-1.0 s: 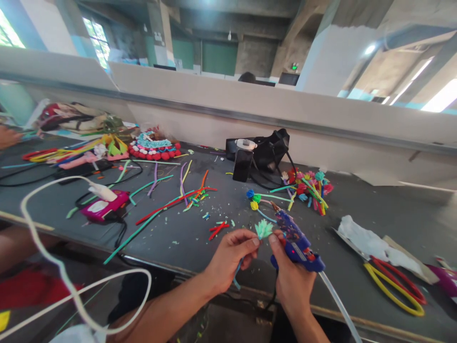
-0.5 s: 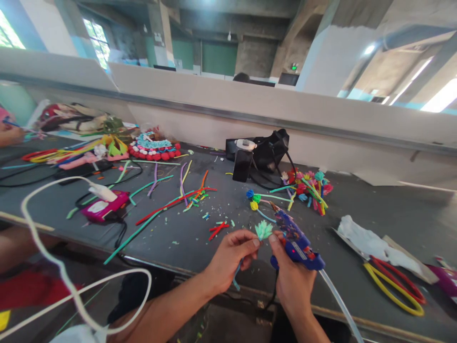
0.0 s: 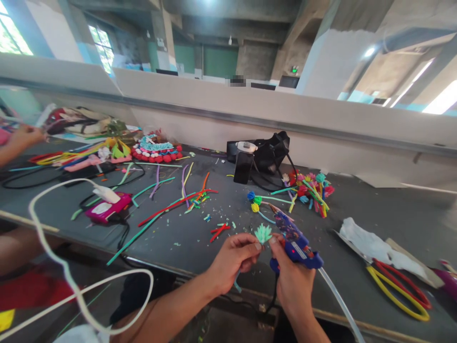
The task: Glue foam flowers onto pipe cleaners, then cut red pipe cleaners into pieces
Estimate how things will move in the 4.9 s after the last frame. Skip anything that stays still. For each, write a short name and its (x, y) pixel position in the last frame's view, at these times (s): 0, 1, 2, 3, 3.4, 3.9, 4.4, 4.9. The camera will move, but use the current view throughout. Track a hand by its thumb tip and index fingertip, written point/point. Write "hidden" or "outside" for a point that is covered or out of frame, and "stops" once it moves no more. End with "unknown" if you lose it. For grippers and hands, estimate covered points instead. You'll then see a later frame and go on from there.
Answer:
blue hot glue gun: (296, 246) (310, 243) (340, 252) (381, 282) (367, 285) (311, 259) (316, 259) (313, 262)
mint green flower on a light blue stem: (263, 234) (248, 214) (292, 221) (319, 278) (302, 271) (286, 268) (286, 267) (269, 238)
left hand: (265, 246)/(258, 253) (249, 223)/(247, 228) (290, 235)/(288, 234) (320, 303)/(313, 299) (308, 302)/(292, 288) (285, 296)/(269, 273) (276, 274)/(274, 273) (273, 255)/(263, 248)
right hand: (273, 237)/(277, 236) (293, 235)/(288, 237) (317, 240)/(314, 242) (354, 273)/(355, 273) (338, 273)/(334, 271) (294, 260)/(293, 253) (298, 259)/(297, 253) (289, 261)/(292, 255)

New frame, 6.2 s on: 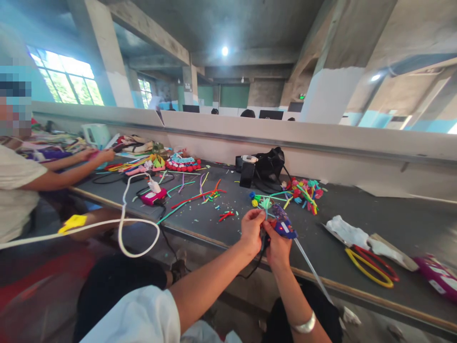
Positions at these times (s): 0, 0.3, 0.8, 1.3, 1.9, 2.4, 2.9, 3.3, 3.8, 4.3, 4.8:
blue hot glue gun: (281, 224) (292, 224) (294, 223) stops
mint green flower on a light blue stem: (266, 205) (278, 203) (278, 202) (278, 202) (277, 202) (275, 201) (278, 202) (280, 202) (273, 202) stops
left hand: (268, 212)/(262, 213) (265, 212)/(261, 216) (259, 213)/(254, 221) (266, 213)/(262, 220) (270, 213)/(269, 210) (269, 210)/(265, 215) (243, 203)/(242, 213) (222, 195)/(222, 196) (267, 195)/(266, 197) (274, 196)/(271, 197) (252, 183)/(247, 190)
right hand: (265, 222)/(271, 220) (275, 219)/(280, 220) (276, 219)/(281, 220) (277, 218)/(281, 219) (277, 218)/(281, 219) (278, 218)/(281, 220) (278, 217)/(281, 220) (281, 218)/(284, 220) (275, 219)/(280, 221) stops

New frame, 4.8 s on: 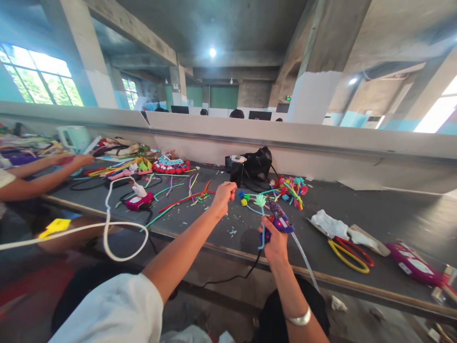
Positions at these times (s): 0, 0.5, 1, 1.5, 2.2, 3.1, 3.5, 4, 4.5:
blue hot glue gun: (280, 218) (285, 220) (277, 219) (291, 223) (286, 228) (266, 226) (267, 225) (264, 219) (265, 219)
mint green flower on a light blue stem: (261, 200) (267, 201) (259, 202) (245, 199) (250, 210) stops
left hand: (238, 183)/(234, 191) (231, 215)/(233, 200) (263, 213)/(264, 216) (251, 203)/(250, 208) (237, 202)/(240, 202) (246, 240)/(249, 241) (262, 249)/(261, 243) (263, 246)/(261, 231) (265, 243)/(263, 233)
right hand: (263, 217)/(268, 219) (267, 218)/(273, 218) (262, 217)/(267, 218) (279, 221)/(283, 224) (276, 226)/(277, 229) (264, 221)/(259, 225) (264, 220)/(257, 225) (258, 217)/(255, 221) (258, 221)/(259, 224)

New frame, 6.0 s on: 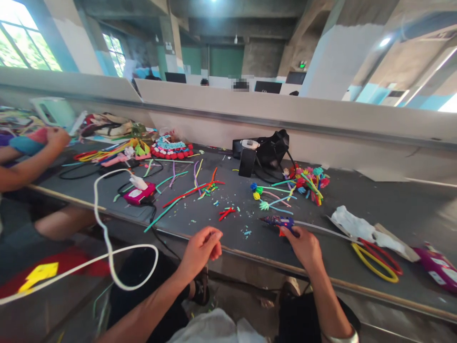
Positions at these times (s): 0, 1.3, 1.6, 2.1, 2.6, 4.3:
blue hot glue gun: (282, 223) (289, 214) (293, 216) (253, 212) (244, 214) (169, 193)
left hand: (221, 233)/(222, 237) (239, 308)/(231, 313) (238, 309)/(232, 313) (252, 241)/(251, 229) (246, 237)/(247, 230) (173, 184)/(172, 182)
right hand: (282, 227)/(288, 237) (292, 234)/(290, 218) (294, 235)/(293, 219) (255, 231)/(256, 213) (245, 237)/(246, 217) (267, 233)/(263, 230)

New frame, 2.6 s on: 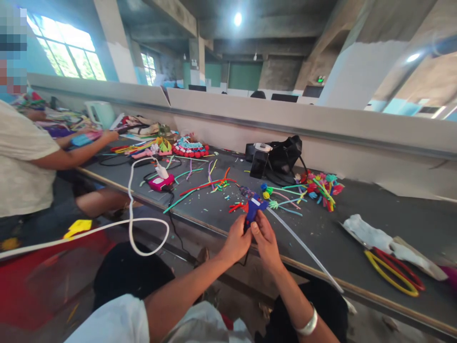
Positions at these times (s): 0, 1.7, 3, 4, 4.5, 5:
blue hot glue gun: (253, 205) (186, 183) (190, 182) stops
bunch of short red pipe cleaner pieces: (236, 207) (236, 207) (236, 207) (227, 186) (251, 202) (285, 193)
left hand: (254, 226)/(255, 220) (190, 176)/(189, 174) (238, 191)/(242, 193) (225, 190)/(224, 195) (250, 205)/(246, 207) (251, 200)/(248, 210)
right hand: (253, 224)/(255, 208) (274, 225)/(270, 223) (274, 220)/(270, 219) (240, 216)/(233, 214) (257, 198)/(254, 201) (292, 189)/(291, 198)

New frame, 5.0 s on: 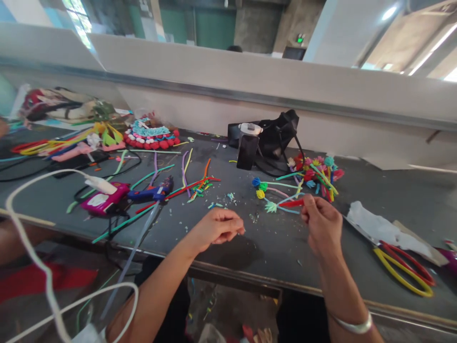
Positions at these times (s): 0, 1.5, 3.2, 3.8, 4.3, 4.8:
bunch of short red pipe cleaner pieces: (293, 203) (274, 228) hidden (269, 231) stops
long red pipe cleaner: (179, 191) (190, 182) (301, 215) (315, 221) (398, 238) (365, 231)
left hand: (248, 225)/(244, 237) (201, 179)/(202, 180) (255, 231)/(252, 240) (262, 236)/(262, 246) (276, 297)/(272, 306) (288, 342)/(301, 327)
right hand: (302, 196)/(298, 206) (272, 207)/(267, 206) unknown

